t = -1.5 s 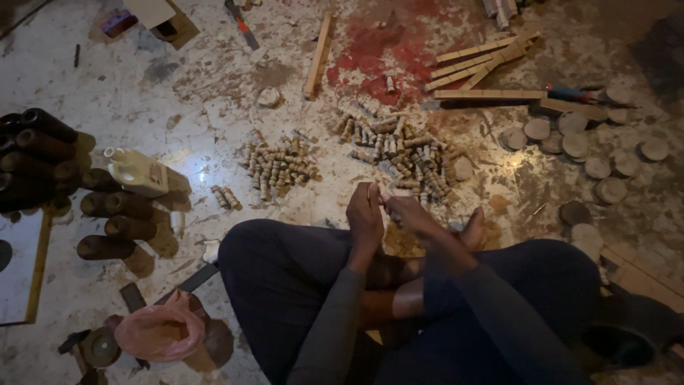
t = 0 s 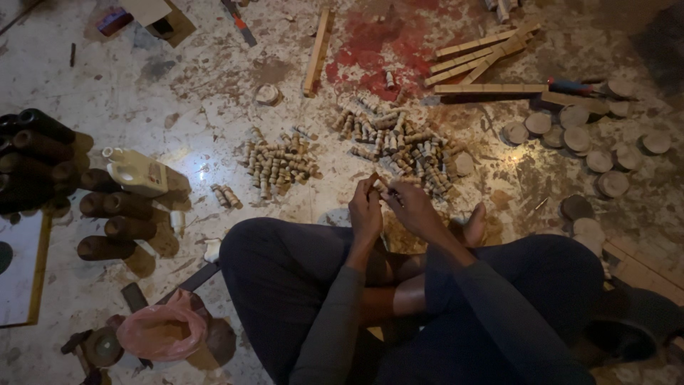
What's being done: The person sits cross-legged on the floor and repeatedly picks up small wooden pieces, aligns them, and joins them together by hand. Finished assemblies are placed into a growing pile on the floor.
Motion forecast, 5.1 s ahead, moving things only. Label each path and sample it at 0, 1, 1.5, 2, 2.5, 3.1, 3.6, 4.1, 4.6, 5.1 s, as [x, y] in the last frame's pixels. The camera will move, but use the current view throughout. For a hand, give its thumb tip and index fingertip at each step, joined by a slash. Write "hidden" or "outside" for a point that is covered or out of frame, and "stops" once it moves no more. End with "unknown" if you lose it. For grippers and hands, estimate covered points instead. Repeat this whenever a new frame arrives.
left hand: [372, 187]/[377, 181] [384, 199]/[377, 179] [377, 201]/[367, 175] [373, 187]/[375, 183] [377, 194]/[375, 178] [377, 187]/[377, 175] [373, 192]/[373, 186] [376, 181]/[383, 188] [373, 183]/[376, 188] [367, 182]/[375, 185]

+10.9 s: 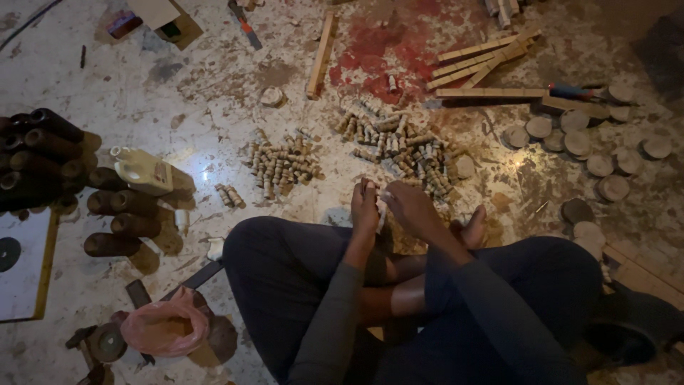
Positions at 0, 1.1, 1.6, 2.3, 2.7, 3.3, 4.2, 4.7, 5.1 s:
folded brown sandpaper piece: [368, 185] [375, 190] [374, 188] [377, 189] [370, 188] [376, 188] [377, 185] [384, 191] [378, 182]
left hand: [371, 181]/[377, 188] [382, 184]/[382, 188] [382, 184]/[377, 184] [386, 185]/[381, 190] [376, 187]/[376, 184] stops
right hand: [386, 198]/[391, 198] [391, 190]/[393, 204] [391, 183]/[392, 179] [396, 181]/[394, 197] [391, 185]/[392, 193] [388, 196]/[399, 196] [389, 198]/[392, 189] [394, 193]/[388, 204] [395, 199]/[397, 193]

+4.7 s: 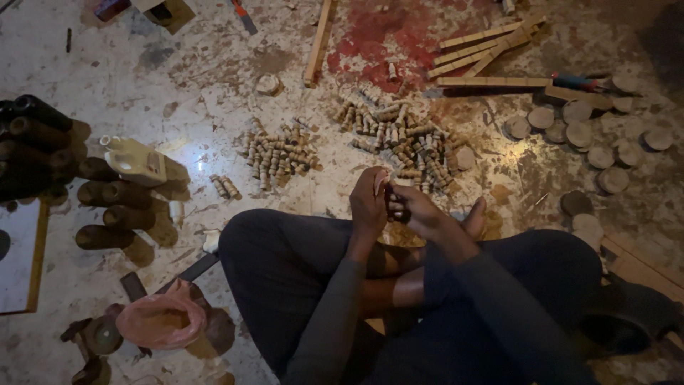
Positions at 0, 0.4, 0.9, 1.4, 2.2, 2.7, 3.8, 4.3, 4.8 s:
left hand: [382, 175]/[383, 171] [377, 175]/[383, 173] [367, 172]/[379, 169] [370, 182]/[373, 161] [374, 187]/[382, 168] [373, 187]/[383, 171] [370, 179]/[373, 165] [375, 185]/[379, 167] [374, 188]/[382, 167]
right hand: [393, 184]/[386, 195] [394, 190]/[395, 184] [392, 186]/[391, 173] [389, 186]/[389, 178] [386, 180]/[383, 176] [392, 183]/[394, 177] [385, 188]/[390, 177] [392, 179]/[394, 172] [387, 183]/[385, 172]

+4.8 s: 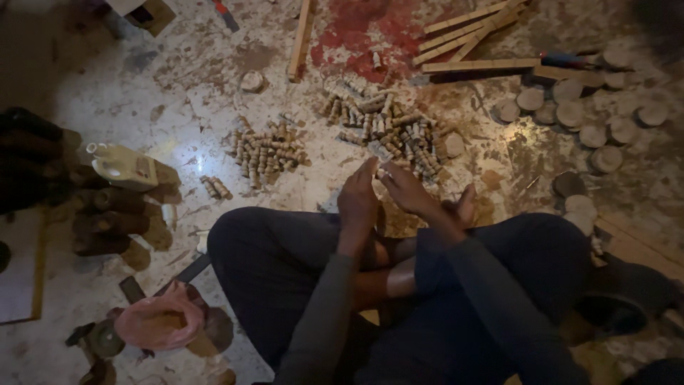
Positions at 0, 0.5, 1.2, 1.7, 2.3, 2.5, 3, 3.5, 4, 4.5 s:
folded brown sandpaper piece: [375, 168] [372, 170] [367, 165] [370, 165] [377, 171] [379, 174] [379, 172] [357, 162] stops
left hand: [366, 180]/[373, 159] [365, 179]/[369, 160] [362, 172]/[363, 155] [364, 169]/[365, 155] [373, 179]/[376, 157] [371, 179]/[376, 158] [373, 180]/[378, 155] [354, 170]/[354, 155] [359, 168]/[357, 155] [359, 169]/[363, 160]
right hand: [380, 174]/[378, 163] [375, 174]/[377, 172] [380, 175]/[382, 167] [384, 172]/[391, 162] [379, 164]/[383, 177] [381, 164]/[381, 179] [378, 162]/[378, 177] [371, 172]/[372, 165] [380, 172]/[382, 165] [381, 171]/[385, 174]

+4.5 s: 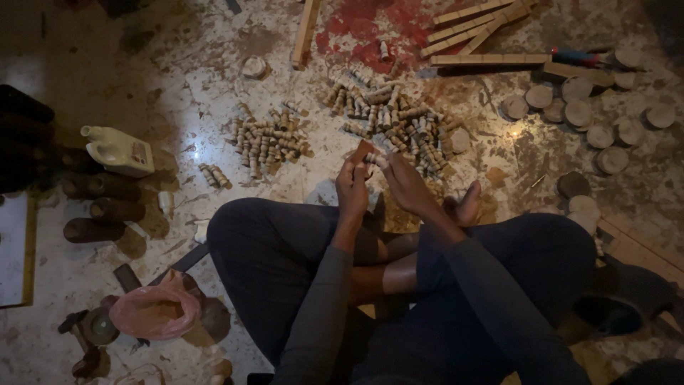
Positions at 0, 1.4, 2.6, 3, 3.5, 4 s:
folded brown sandpaper piece: [361, 152] [368, 155] [370, 158] [369, 156] [371, 159] [376, 158]

